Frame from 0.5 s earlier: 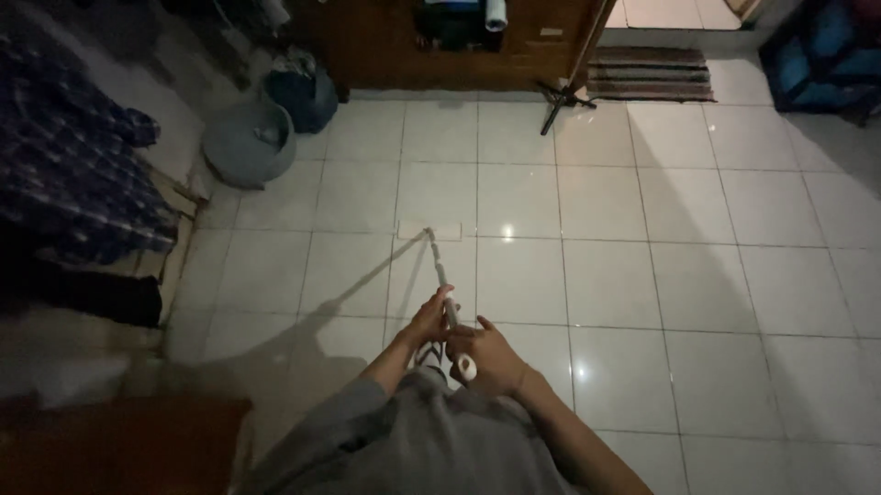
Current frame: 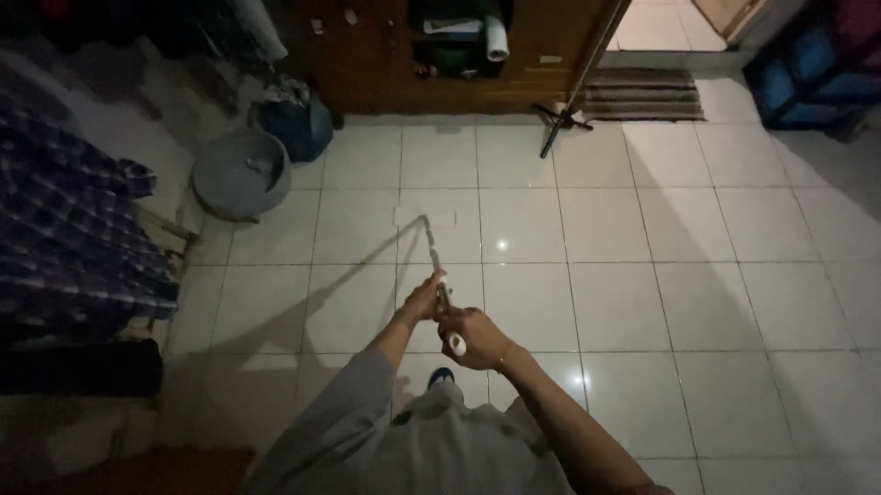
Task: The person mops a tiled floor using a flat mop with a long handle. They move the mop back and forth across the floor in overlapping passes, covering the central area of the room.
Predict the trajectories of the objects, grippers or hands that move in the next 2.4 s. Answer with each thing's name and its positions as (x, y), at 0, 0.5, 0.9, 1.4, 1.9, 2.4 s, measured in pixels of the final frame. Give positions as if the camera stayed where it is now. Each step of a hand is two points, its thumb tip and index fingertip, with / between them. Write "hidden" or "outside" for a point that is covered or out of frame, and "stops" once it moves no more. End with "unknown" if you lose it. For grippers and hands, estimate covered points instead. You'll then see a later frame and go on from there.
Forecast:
long-handled flat mop: (434, 253) (436, 261) (450, 326) (474, 421) (470, 406) (446, 325)
left hand: (446, 308)/(448, 274) (445, 317)/(447, 295) (463, 371)/(457, 345) (478, 455)/(480, 428) (481, 440)/(472, 414) (458, 362)/(453, 343)
right hand: (445, 344)/(448, 343) (439, 370)/(442, 365) (469, 455)/(466, 459) outside outside (466, 452)/(455, 446)

